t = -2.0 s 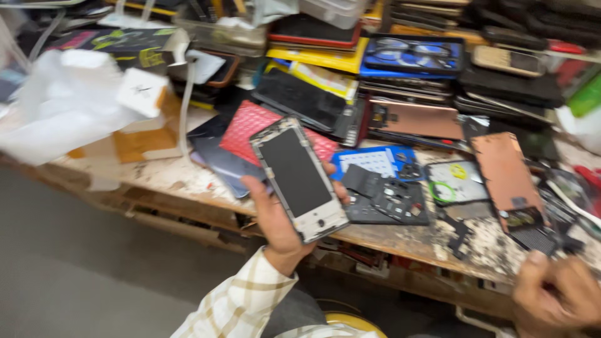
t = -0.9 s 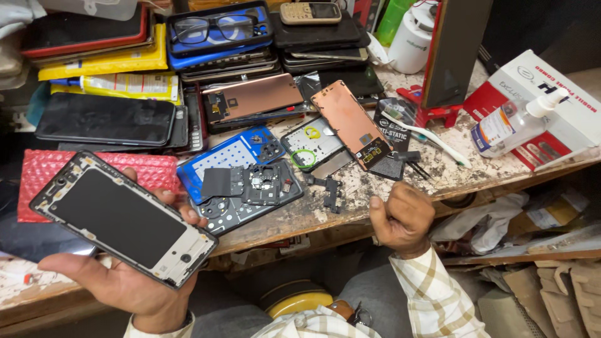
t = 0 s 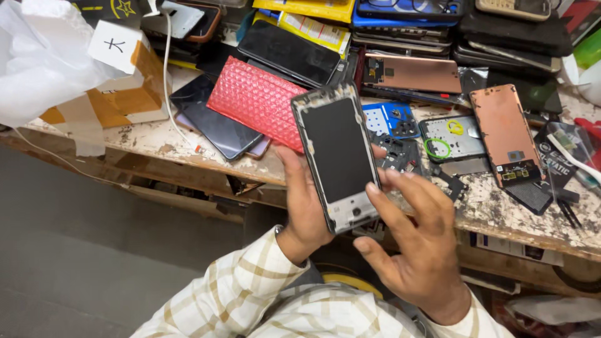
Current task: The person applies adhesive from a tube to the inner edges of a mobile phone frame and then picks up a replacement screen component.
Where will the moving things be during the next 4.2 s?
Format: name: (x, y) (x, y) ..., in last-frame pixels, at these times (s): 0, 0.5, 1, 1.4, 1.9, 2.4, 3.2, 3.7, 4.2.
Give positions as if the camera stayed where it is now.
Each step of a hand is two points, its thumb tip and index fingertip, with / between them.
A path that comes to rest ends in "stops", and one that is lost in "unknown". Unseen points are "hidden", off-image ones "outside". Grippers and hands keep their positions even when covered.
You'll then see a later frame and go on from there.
phone frame with black and silver interior: (338, 157) (341, 175) (339, 176) (314, 178) (302, 173) (264, 160) (240, 183) (240, 197) (247, 200)
yellow and white adhesive tube with blue nozzle: (311, 29) (311, 29) (311, 29) (311, 29) (311, 29) (311, 29) (278, 14) (311, 24) (307, 25)
left hand: (273, 149)/(364, 138) (283, 168)/(363, 161) (281, 160)/(369, 162) (257, 165)/(337, 150) (243, 160)/(323, 143) (212, 161)/(278, 129) (187, 189)/(264, 155) (187, 193)/(266, 161) (191, 190)/(271, 167)
right hand: (359, 237)/(374, 193) (334, 254)/(342, 196) (391, 209)/(414, 165) (457, 132)/(461, 127) (415, 181)/(433, 154) (388, 104)/(390, 80) (280, 19)/(288, 13) (302, 32)/(313, 17) (305, 25)/(310, 14)

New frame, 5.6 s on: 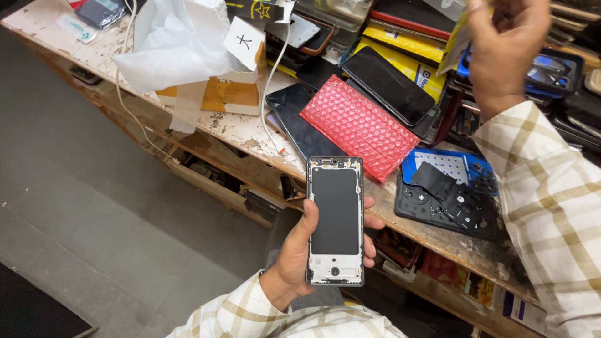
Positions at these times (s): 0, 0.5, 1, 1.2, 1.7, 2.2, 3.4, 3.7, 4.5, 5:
phone frame with black and silver interior: (335, 221) (347, 213) (388, 223) (383, 218) (398, 246) (402, 253) (426, 265) (396, 240) (425, 255) (420, 238)
yellow and white adhesive tube with blue nozzle: (457, 39) (480, 150) (455, 267) (445, 255) (495, 232) (508, 256) (545, 283) outside (534, 336) outside
left hand: (305, 199)/(368, 199) (332, 220)/(382, 188) (376, 230)/(421, 201) (376, 221)/(415, 193) (399, 254)/(426, 221) (403, 264)/(430, 235) (424, 276)/(451, 254) (403, 246)/(433, 228) (399, 216)/(447, 236) (388, 204)/(441, 217)
right hand: outside (493, 112)/(483, 91) (446, 250)/(442, 219) (465, 274)/(451, 230) (561, 253)/(524, 243) (580, 260)/(539, 259) (553, 263)/(520, 259) outside/(574, 280) (548, 329)/(500, 298) outside/(468, 327)

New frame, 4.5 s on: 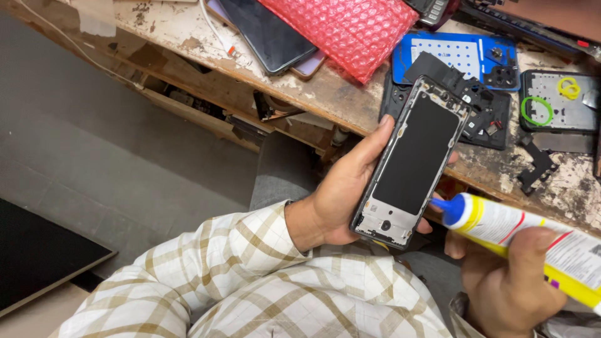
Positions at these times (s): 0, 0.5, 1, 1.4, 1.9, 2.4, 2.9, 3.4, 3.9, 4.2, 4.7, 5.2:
phone frame with black and silver interior: (411, 162) (406, 142) (404, 114) (393, 111) (388, 110) (394, 107) (406, 111) (404, 110) (400, 112) (397, 113) (392, 113) (386, 112)
yellow and white adhesive tube with blue nozzle: (528, 244) (495, 266) (502, 268) (508, 265) (521, 272) (499, 272) (494, 277) (495, 276) (499, 274) (500, 273) (509, 274) (516, 273)
left hand: (382, 118)/(441, 138) (367, 102)/(435, 114) (348, 82)/(425, 87) (340, 74)/(421, 74) (332, 79)/(419, 69) (333, 94)/(423, 85) (336, 112)/(426, 140) (330, 116)/(426, 134) (328, 117)/(421, 136) (327, 119)/(423, 132) (320, 118)/(422, 125) (317, 116)/(417, 75)
right hand: (548, 237)/(495, 206) (486, 256)/(453, 237) (483, 254)/(452, 240) (491, 252)/(458, 234) (498, 258)/(466, 244) (468, 251)/(448, 243) (455, 251)/(440, 248) (457, 246)/(443, 245) (462, 246)/(450, 244) (465, 243)/(453, 245) (478, 238)/(466, 243) (487, 234)/(473, 239)

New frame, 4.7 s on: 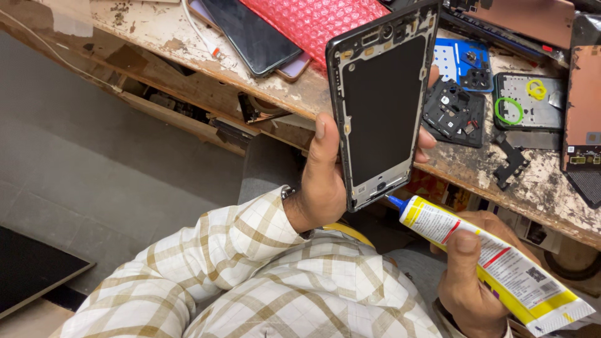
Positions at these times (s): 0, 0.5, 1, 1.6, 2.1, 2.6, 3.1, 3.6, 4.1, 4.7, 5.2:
phone frame with black and silver interior: (382, 110) (377, 109) (370, 107) (366, 104) (367, 105) (365, 104) (376, 95) (381, 96) (399, 117) (414, 137) (417, 139)
yellow and white adhesive tube with blue nozzle: (490, 256) (496, 255) (506, 253) (515, 254) (513, 254) (507, 258) (485, 266) (469, 259) (493, 258) (477, 254) (478, 253)
left hand: (315, 116)/(409, 121) (314, 113)/(403, 75) (309, 107)/(396, 68) (306, 96)/(392, 64) (307, 95)/(392, 66) (308, 94)/(391, 65) (322, 84)/(399, 67) (330, 84)/(408, 72) (348, 84)/(427, 81) (367, 93)/(450, 129) (370, 94)/(451, 133)
right hand: (462, 225)/(450, 231) (470, 221)/(457, 227) (479, 219)/(467, 225) (489, 220)/(473, 228) (488, 219)/(474, 227) (482, 220)/(469, 229) (461, 232)/(449, 233) (439, 225)/(430, 229) (469, 227)/(450, 225) (443, 226)/(436, 221) (443, 223)/(441, 225)

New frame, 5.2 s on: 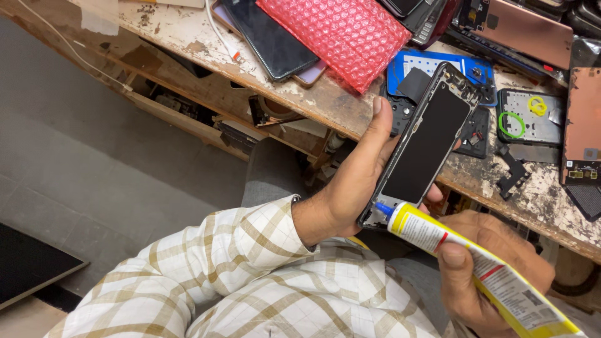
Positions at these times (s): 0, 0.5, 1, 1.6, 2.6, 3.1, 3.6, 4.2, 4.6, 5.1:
phone frame with black and silver interior: (422, 148) (421, 152) (423, 155) (422, 159) (423, 163) (423, 167) (422, 167) (422, 174) stops
yellow and white adhesive tube with blue nozzle: (479, 262) (486, 250) (497, 246) (503, 239) (512, 240) (519, 230) (513, 236) (535, 226) (537, 229) (533, 231)
left hand: (378, 102)/(454, 145) (380, 109)/(453, 149) (379, 117)/(446, 144) (386, 112)/(456, 153) (382, 118)/(449, 160) (384, 121)/(450, 163) (384, 123)/(448, 163) (387, 129)/(450, 168) stops
right hand: (444, 231)/(442, 234) (453, 221)/(451, 226) (463, 213)/(459, 222) (467, 207)/(460, 217) (481, 204)/(477, 210) (483, 202)/(475, 210) (482, 203)/(476, 210) (494, 190)/(490, 194) (499, 189)/(496, 194) (496, 190)/(494, 197)

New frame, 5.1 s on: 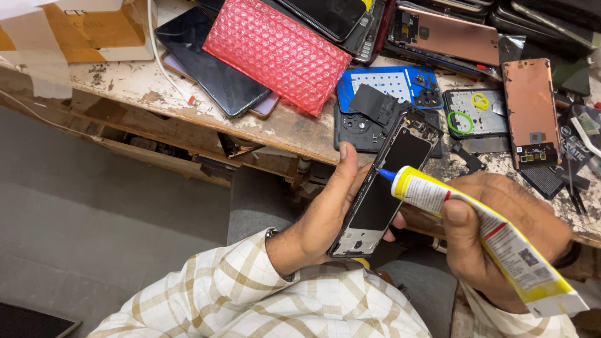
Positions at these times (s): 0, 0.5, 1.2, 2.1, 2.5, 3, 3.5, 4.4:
phone frame with black and silver interior: (385, 186) (386, 187) (385, 190) (382, 197) (381, 198) (380, 199) (380, 199) (381, 206)
yellow and white adhesive tube with blue nozzle: (485, 225) (495, 216) (496, 216) (513, 193) (512, 194) (511, 196) (507, 193) (550, 182)
left hand: (345, 147)/(411, 172) (343, 148)/(411, 177) (344, 149)/(411, 179) (344, 155)/(410, 187) (342, 158)/(408, 192) (338, 158)/(410, 195) (337, 156)/(413, 194) (334, 148)/(427, 174)
right hand: (446, 192)/(449, 197) (460, 183)/(461, 191) (456, 180)/(458, 191) (475, 161)/(476, 173) (480, 160)/(480, 168) (480, 160)/(481, 168) (477, 158)/(479, 162) (541, 161)/(520, 154)

